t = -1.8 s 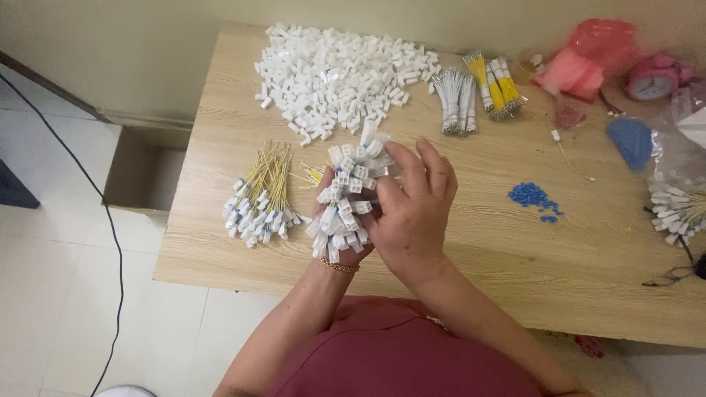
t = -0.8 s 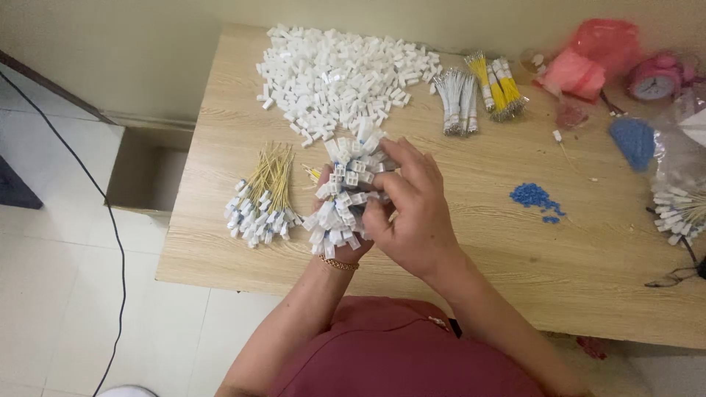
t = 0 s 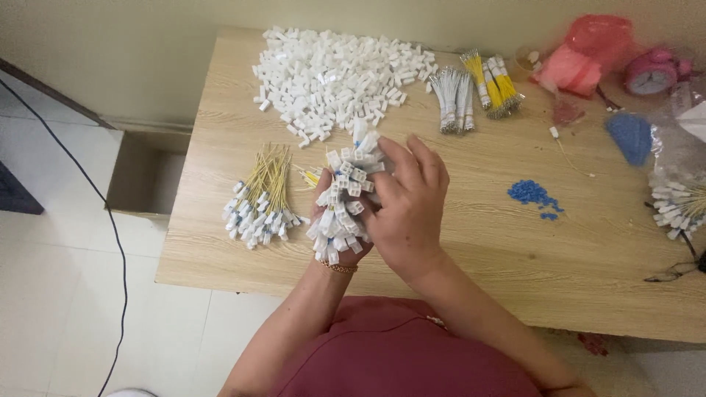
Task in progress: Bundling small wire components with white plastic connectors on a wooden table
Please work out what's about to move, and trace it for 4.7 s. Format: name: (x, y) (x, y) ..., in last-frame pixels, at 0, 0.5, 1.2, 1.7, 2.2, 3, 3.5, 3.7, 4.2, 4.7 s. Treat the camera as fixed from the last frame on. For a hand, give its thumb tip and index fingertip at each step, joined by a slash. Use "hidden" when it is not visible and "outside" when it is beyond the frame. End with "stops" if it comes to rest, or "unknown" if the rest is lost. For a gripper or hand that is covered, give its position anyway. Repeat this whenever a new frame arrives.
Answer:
large bundle of yellow wires with white connectors: (343, 196) (345, 192) (324, 194) (331, 198) (332, 209) (296, 228) (169, 325) (166, 334) (231, 270) (308, 252)
loose bunch of yellow wires with white connectors: (263, 202) (263, 202) (263, 202) (263, 202) (263, 202) (263, 202) (251, 204) (253, 205) (349, 232) (377, 231)
left hand: (321, 167)/(363, 158) (322, 162)/(362, 151) (325, 162)/(354, 137) (327, 160)/(339, 130) (328, 183)/(339, 182) (274, 223)/(298, 207) (152, 309)/(171, 298) (156, 323)/(170, 310) (223, 254)/(237, 248) (323, 230)/(333, 242)
right hand: (346, 188)/(372, 184) (352, 192)/(373, 186) (334, 207)/(350, 203) (414, 225)/(447, 136) (348, 209)/(339, 163) (319, 195)/(309, 183) (218, 199)/(221, 177) (200, 218)/(214, 195) (331, 266)/(324, 245) (368, 212)/(396, 217)

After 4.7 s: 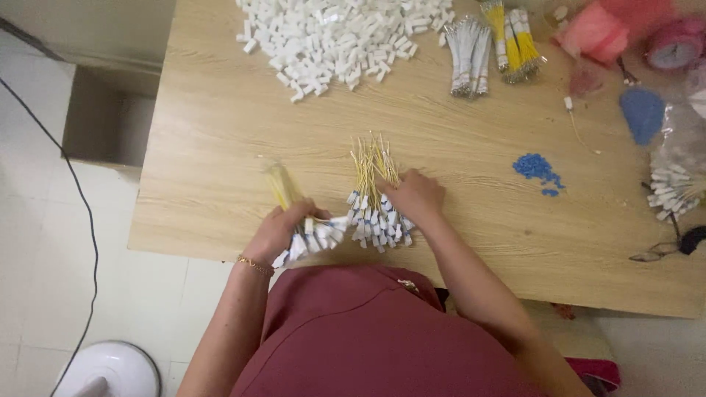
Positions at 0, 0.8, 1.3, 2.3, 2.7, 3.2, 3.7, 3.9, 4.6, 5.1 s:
large bundle of yellow wires with white connectors: (304, 226) (321, 232) (370, 203) (348, 216) (344, 218) (346, 220) (336, 213) (354, 233) (345, 250) (278, 246)
loose bunch of yellow wires with white connectors: (377, 201) (385, 205) (398, 201) stops
small bunch of yellow wires with white connectors: hidden hidden (419, 211) (457, 173) (449, 168) (449, 166) (460, 197) (434, 212) (412, 218) (444, 226)
left hand: (322, 203)/(332, 215) (336, 214)/(352, 230) (385, 187)/(390, 192) (350, 197)/(351, 212) (348, 199)/(349, 212) (359, 199)/(356, 212) (352, 179)/(364, 201) (371, 218)/(378, 231) (373, 236)/(372, 249) (290, 227)/(303, 251)
right hand: (368, 181)/(396, 186) (387, 188)/(394, 191) (391, 189)/(398, 196) (470, 154)/(455, 161) (448, 156)/(451, 155) (457, 145)/(453, 153) (484, 131)/(471, 136) (439, 152)/(424, 159) (392, 162)/(383, 177) (416, 164)/(419, 191)

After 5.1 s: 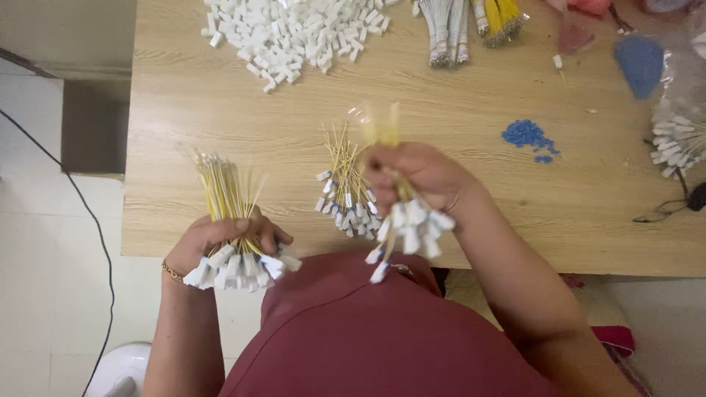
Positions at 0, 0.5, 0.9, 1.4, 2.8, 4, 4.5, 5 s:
large bundle of yellow wires with white connectors: (237, 243) (248, 243) (252, 244) (305, 230) (319, 235) (313, 228) (337, 220) (346, 225)
small bunch of yellow wires with white connectors: (405, 207) (395, 188) (397, 192) (374, 173) (402, 149) (382, 210) (371, 220) hidden
left hand: (247, 222)/(266, 245) (255, 221)/(256, 238) (261, 219)/(261, 239) (327, 210)/(326, 223) (350, 228)/(353, 230) (342, 224)/(348, 220) (361, 203)/(355, 217) (372, 210)/(368, 212)
right hand: (370, 145)/(375, 173) (374, 130)/(367, 152) (357, 154)/(345, 174) (360, 117)/(353, 125) (423, 95)/(409, 118) (376, 174)/(367, 190) (354, 182)/(349, 192) (363, 182)/(359, 168)

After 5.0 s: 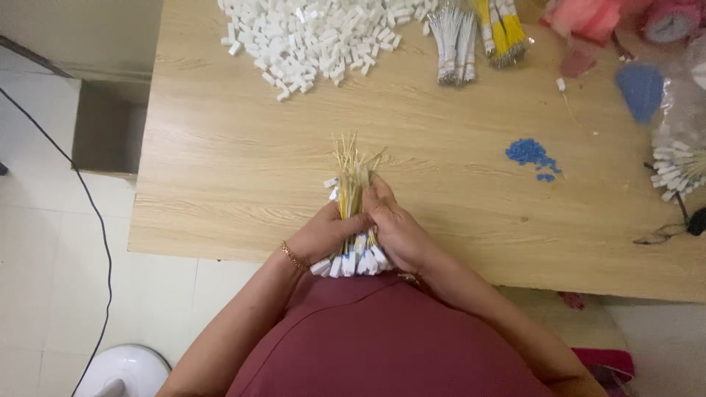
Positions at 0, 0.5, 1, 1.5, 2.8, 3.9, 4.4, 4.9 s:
large bundle of yellow wires with white connectors: (352, 229) (366, 242) (347, 194) (343, 197) (338, 190) (249, 212) (263, 210) (270, 210)
loose bunch of yellow wires with white connectors: (342, 182) (342, 182) (342, 182) (342, 182) (342, 182) (356, 209) (384, 191) (407, 183)
left hand: (378, 216)/(374, 218) (387, 211)/(393, 221) (336, 163)/(359, 166) (330, 162)/(347, 161) (318, 158)/(347, 152) (221, 192)/(234, 191) (237, 189)/(249, 188) (245, 188)/(257, 188)
right hand: (371, 188)/(367, 175) (340, 146)/(321, 184) (378, 216)/(362, 211) (381, 193)/(378, 184) (423, 158)/(413, 124) (344, 198)/(357, 190) (387, 168)/(397, 160) (408, 149)/(408, 155)

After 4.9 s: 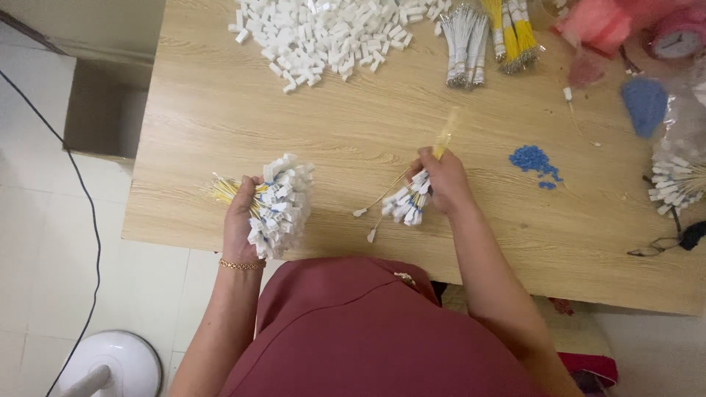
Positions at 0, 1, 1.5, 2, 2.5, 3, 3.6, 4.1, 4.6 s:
loose bunch of yellow wires with white connectors: (417, 185) (397, 207) (403, 203) (406, 202) (367, 194) (392, 173) (401, 177) (416, 156) (423, 146)
left hand: (249, 182)/(261, 182) (250, 180)/(261, 182) (250, 184)/(262, 185) (257, 182)/(269, 183) (239, 190)/(253, 190) (249, 185)/(261, 186) (260, 183)/(272, 188) stops
right hand: (415, 150)/(414, 157) (389, 201)/(400, 195) (397, 195)/(395, 197) (372, 189)/(394, 196) (350, 188)/(360, 187) (392, 142)/(394, 146) (406, 145)/(399, 155) (416, 139)/(409, 146) (428, 123)/(418, 135)

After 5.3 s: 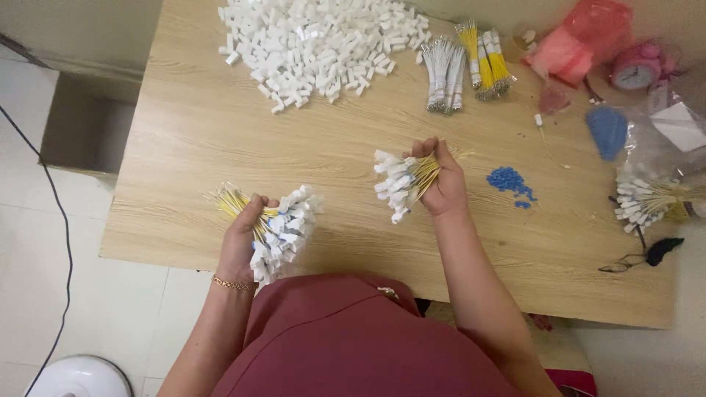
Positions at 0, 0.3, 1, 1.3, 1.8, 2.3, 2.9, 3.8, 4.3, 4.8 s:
large bundle of yellow wires with white connectors: (276, 228) (282, 234) (327, 213) (327, 215) (345, 207) (342, 219) (316, 189) (317, 193) (309, 230) (300, 242)
loose bunch of yellow wires with white connectors: (410, 180) (405, 178) (387, 187) (386, 187) hidden hidden hidden hidden hidden hidden
left hand: (259, 197)/(270, 200) (278, 198)/(288, 201) (348, 202)/(341, 196) (349, 206)/(338, 204) (366, 207)/(342, 193) (347, 204)/(351, 199) (301, 160)/(311, 159) (295, 168)/(309, 168) (284, 204)/(307, 206) (272, 219)/(290, 217)
right hand: (441, 142)/(433, 138) (436, 140)/(426, 137) (385, 147)/(375, 149) (381, 147)/(375, 149) (345, 178)/(342, 166) (334, 172)/(329, 159) (351, 193)/(360, 187) (348, 203)/(366, 194) (399, 206)/(391, 195) (354, 260)/(348, 237)

